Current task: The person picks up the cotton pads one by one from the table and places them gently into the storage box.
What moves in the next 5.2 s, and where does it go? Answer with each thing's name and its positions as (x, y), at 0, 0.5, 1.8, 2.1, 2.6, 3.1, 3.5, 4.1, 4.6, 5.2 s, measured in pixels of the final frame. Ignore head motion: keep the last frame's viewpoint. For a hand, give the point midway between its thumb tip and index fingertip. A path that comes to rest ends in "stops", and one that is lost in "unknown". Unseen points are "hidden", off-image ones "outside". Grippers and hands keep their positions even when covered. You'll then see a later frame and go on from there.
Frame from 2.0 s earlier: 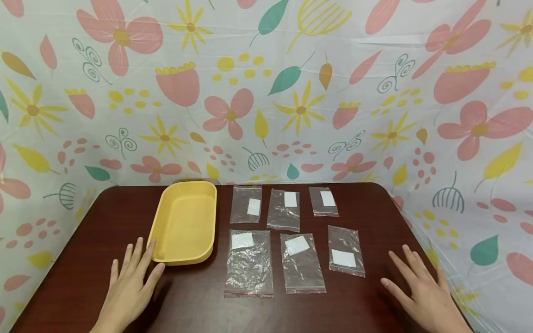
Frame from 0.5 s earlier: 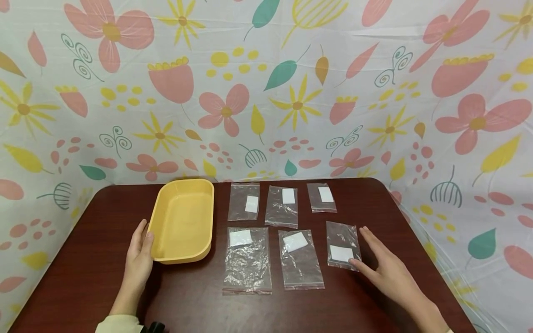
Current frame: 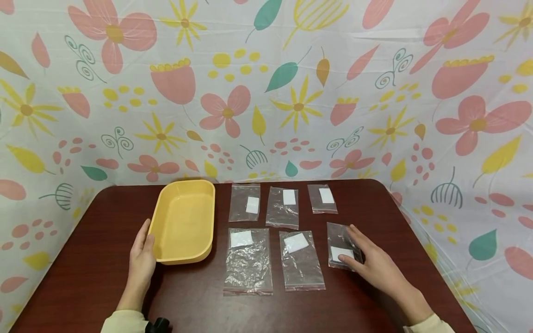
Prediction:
small clear zip bag with white cotton pad: (341, 247) (341, 246) (339, 244) (339, 244) (340, 243) (334, 238) (321, 230) (299, 222) (274, 217) (246, 215)
right hand: (351, 242) (349, 246) (350, 249) (351, 249) (352, 249) (346, 243) (335, 234) (312, 224) (287, 219) (259, 217)

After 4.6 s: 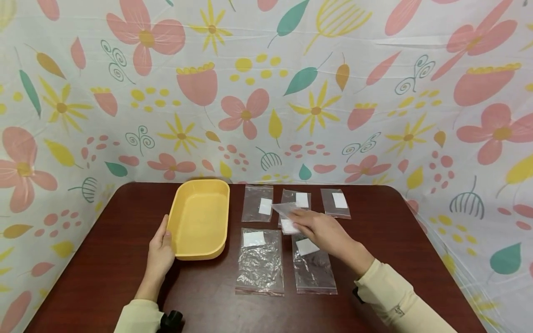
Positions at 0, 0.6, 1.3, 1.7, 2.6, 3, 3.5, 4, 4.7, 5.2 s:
small clear zip bag with white cotton pad: (287, 218) (260, 215) (221, 214) (199, 214) (186, 219) (190, 224) (192, 229) (193, 229) (197, 228) (199, 227)
right hand: (300, 221) (272, 217) (231, 215) (210, 215) (197, 219) (201, 225) (207, 231) (208, 232) (211, 225) (245, 234)

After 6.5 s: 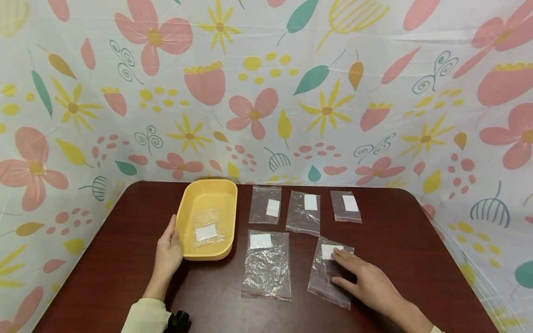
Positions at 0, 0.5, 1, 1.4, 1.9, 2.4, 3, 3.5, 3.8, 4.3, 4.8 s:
medium clear zip bag with white cotton pad: (330, 272) (330, 272) (331, 271) (332, 268) (333, 269) (334, 269) (334, 266) (332, 258) (330, 252) (329, 248) (321, 245)
right hand: (340, 266) (342, 269) (342, 270) (343, 269) (345, 268) (346, 267) (345, 262) (345, 252) (344, 246) (343, 240) (334, 237)

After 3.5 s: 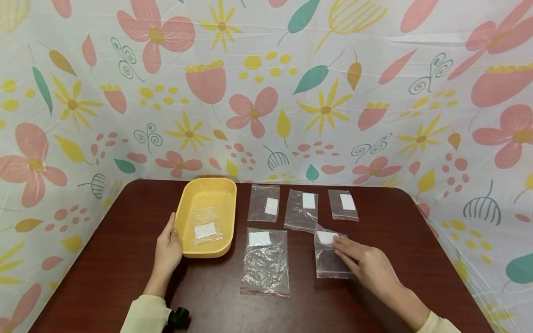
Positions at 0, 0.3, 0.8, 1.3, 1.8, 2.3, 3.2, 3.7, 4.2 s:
medium clear zip bag with white cotton pad: (331, 253) (329, 248) (328, 243) (320, 239) (303, 232) (275, 225) (220, 217) (204, 217) (200, 220)
right hand: (343, 249) (342, 243) (340, 237) (332, 235) (313, 227) (285, 218) (236, 206) (215, 208) (211, 209)

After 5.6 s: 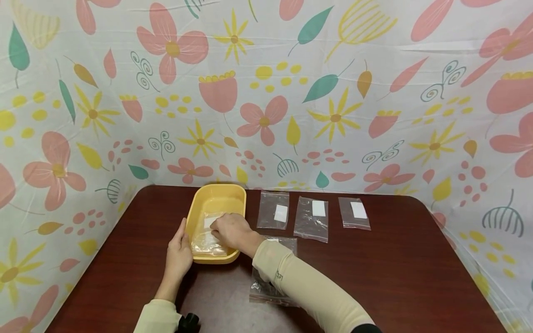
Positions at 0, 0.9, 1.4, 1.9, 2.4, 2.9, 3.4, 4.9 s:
large crinkled clear zip bag with white cotton pad: (264, 287) (264, 287) (264, 287) (264, 287) (279, 274) stops
right hand: (223, 234) (229, 240) (250, 256) (271, 266) (280, 270) (280, 273) (281, 275) (282, 277)

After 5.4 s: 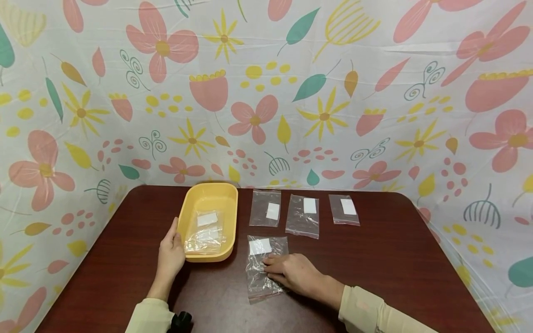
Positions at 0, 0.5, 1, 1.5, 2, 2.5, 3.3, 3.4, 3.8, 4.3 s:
large crinkled clear zip bag with white cotton pad: (265, 268) (265, 261) (267, 256) (264, 255) (264, 258) (264, 257) (263, 238) (262, 236) (258, 225) (248, 221)
right hand: (274, 273) (275, 262) (272, 253) (273, 267) (274, 263) (273, 255) (272, 234) (271, 232) (266, 223) (258, 216)

